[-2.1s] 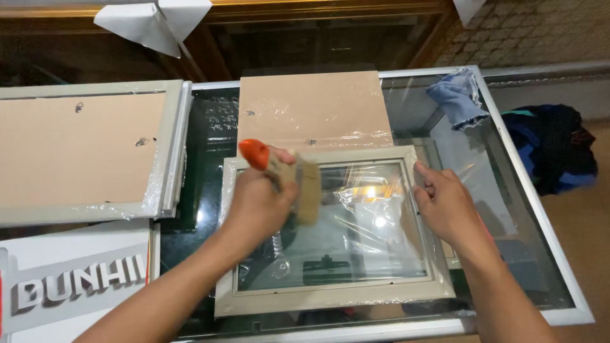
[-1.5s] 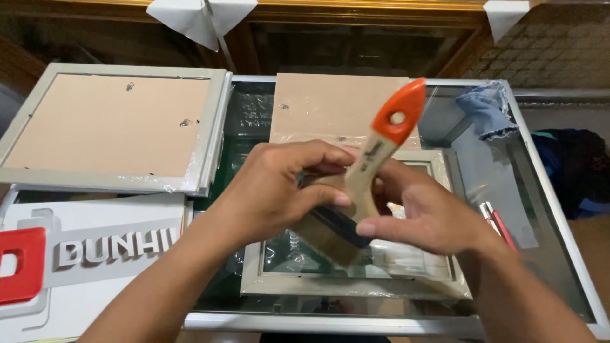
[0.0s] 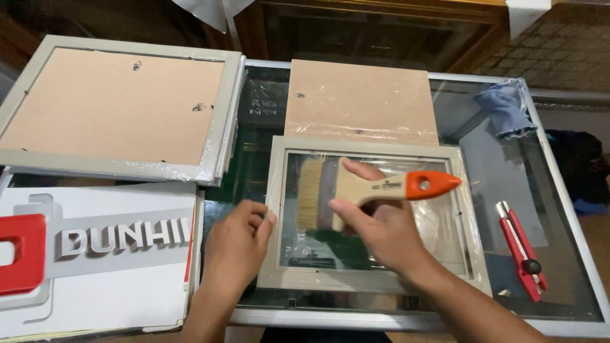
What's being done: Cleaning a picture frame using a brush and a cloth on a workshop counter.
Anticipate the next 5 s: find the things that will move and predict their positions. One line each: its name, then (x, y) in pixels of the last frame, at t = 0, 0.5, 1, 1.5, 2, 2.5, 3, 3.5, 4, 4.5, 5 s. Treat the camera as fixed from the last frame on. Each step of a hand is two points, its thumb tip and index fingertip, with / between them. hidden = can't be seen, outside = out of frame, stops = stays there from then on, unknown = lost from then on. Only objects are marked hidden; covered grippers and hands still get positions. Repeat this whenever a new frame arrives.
wide paintbrush with orange-tipped wooden handle: (360, 190) (476, 205) (363, 222) (503, 243) (449, 175) (482, 246) (408, 285) (360, 246) (318, 187) (379, 179) (465, 174)
left hand: (271, 217)/(267, 217) (269, 237)/(267, 211) (273, 252)/(268, 225) (269, 254)/(268, 228) (351, 296)/(358, 273) (355, 298)/(356, 266) (321, 296)/(266, 224) (316, 294)/(262, 222) (317, 299)/(258, 220) (323, 297)/(267, 219) (320, 298)/(266, 222)
right hand: (335, 204)/(343, 164) (468, 216)/(460, 188) (338, 232)/(344, 190) (493, 252)/(489, 221) (451, 181)/(438, 164) (473, 257)/(449, 237) (412, 288)/(380, 268) (368, 257)/(340, 231) (314, 195)/(295, 179) (355, 181)/(353, 157) (449, 188)/(435, 169)

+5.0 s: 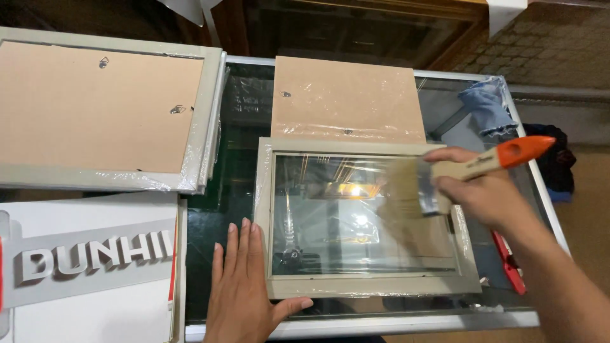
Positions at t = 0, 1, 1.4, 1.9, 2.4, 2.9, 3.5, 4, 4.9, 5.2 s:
wide paintbrush with orange-tipped wooden handle: (454, 172) (488, 196) (338, 245) (525, 210) (293, 157) (499, 170) (333, 196) (371, 214) (327, 267) (325, 159)
right hand: (439, 186)/(424, 168) (479, 208)/(458, 187) (318, 246)/(305, 216) (504, 215)/(496, 178) (291, 169)/(309, 191) (490, 177)/(473, 150) (323, 197)/(309, 173) (367, 221)/(370, 207) (318, 276)/(314, 240) (305, 154)/(310, 122)

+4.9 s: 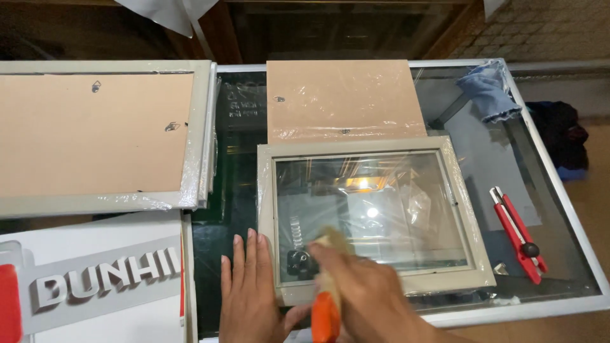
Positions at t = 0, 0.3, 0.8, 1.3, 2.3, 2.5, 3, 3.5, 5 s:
wide paintbrush with orange-tipped wooden handle: (329, 274) (318, 165) (333, 258) (481, 151) (492, 146) (457, 131) (500, 248) (497, 237) (531, 183)
left hand: (319, 308)/(261, 238) (321, 305)/(258, 237) (304, 310)/(261, 238) (321, 307)/(261, 239) (319, 306)/(258, 236) (317, 304)/(257, 235) (320, 300)/(260, 234) (319, 302)/(259, 236) (291, 200)/(265, 180)
right hand: (321, 283)/(314, 248) (297, 162)/(302, 129) (315, 260)/(295, 238) (468, 150)/(453, 141) (489, 159)/(487, 133) (450, 139)/(452, 113) (473, 267)/(438, 222) (499, 252)/(464, 239) (496, 121)/(509, 108)

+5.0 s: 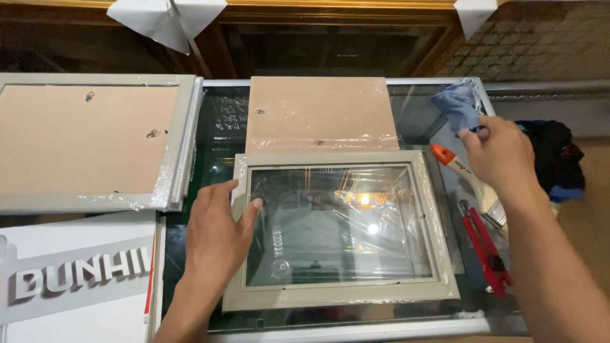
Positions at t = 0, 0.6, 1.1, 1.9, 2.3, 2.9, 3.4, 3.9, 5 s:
frayed blue denim cloth: (460, 107) (353, 164) (347, 191) (365, 191) (408, 191) (245, 190) (261, 255) (292, 246) (303, 170)
left hand: (254, 203)/(233, 184) (354, 173)/(330, 148) (364, 189)/(347, 176) (369, 187)/(367, 176) (235, 218)/(222, 192) (235, 225)/(228, 201) (228, 220)/(217, 196) (274, 235)/(306, 214) (309, 187)/(298, 165)
right hand: (464, 133)/(479, 122) (362, 177)/(363, 171) (358, 184)/(353, 186) (366, 210)/(375, 174) (412, 192)/(425, 177) (259, 198)/(256, 173) (287, 260)/(283, 234) (307, 247)/(302, 216) (416, 178)/(424, 167)

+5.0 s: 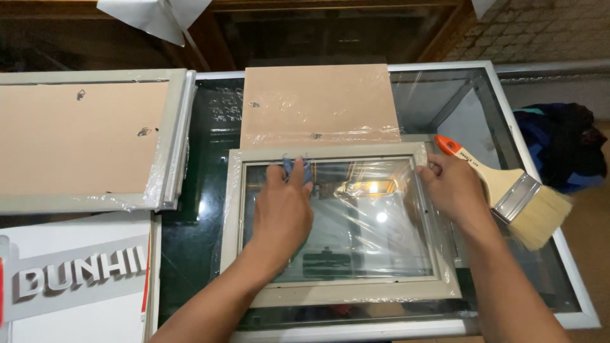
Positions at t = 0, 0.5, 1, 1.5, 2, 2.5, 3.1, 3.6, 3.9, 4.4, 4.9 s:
frayed blue denim cloth: (297, 171) (404, 169) (415, 242) (356, 277) (277, 237) (344, 259) (306, 220) (399, 200) (257, 210) (360, 182) (251, 198)
left hand: (307, 188)/(295, 165) (408, 184)/(395, 172) (402, 248)/(413, 240) (337, 271)/(357, 273) (267, 236)/(263, 207) (325, 249)/(290, 212) (285, 323)/(220, 238) (291, 322)/(221, 239) (281, 322)/(217, 240) (284, 322)/(227, 238) (287, 319)/(220, 238)
right hand: (420, 174)/(428, 162) (421, 177)/(425, 161) (419, 175)/(426, 163) (421, 173)/(429, 159) (386, 203)/(387, 159) (351, 280)/(339, 244) (302, 240)/(319, 224) (391, 215)/(406, 199) (251, 224)/(262, 207) (355, 196)/(369, 191) (265, 215)/(250, 199)

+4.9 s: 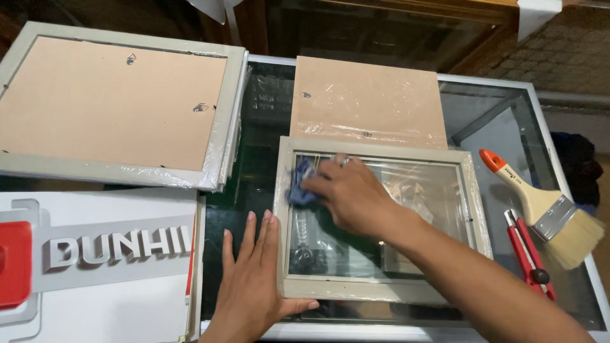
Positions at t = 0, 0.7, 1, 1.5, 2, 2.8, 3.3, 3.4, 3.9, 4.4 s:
frayed blue denim cloth: (302, 182) (331, 250) (349, 157) (377, 161) (403, 167) (436, 245) (302, 245) (310, 223) (368, 226) (436, 210)
right hand: (316, 200)/(300, 183) (349, 264)/(329, 252) (361, 172)/(349, 158) (394, 181)/(377, 161) (421, 187)/(409, 167) (458, 270)/(434, 245) (326, 260)/(304, 249) (327, 246)/(312, 220) (395, 243)/(367, 229) (462, 235)/(438, 211)

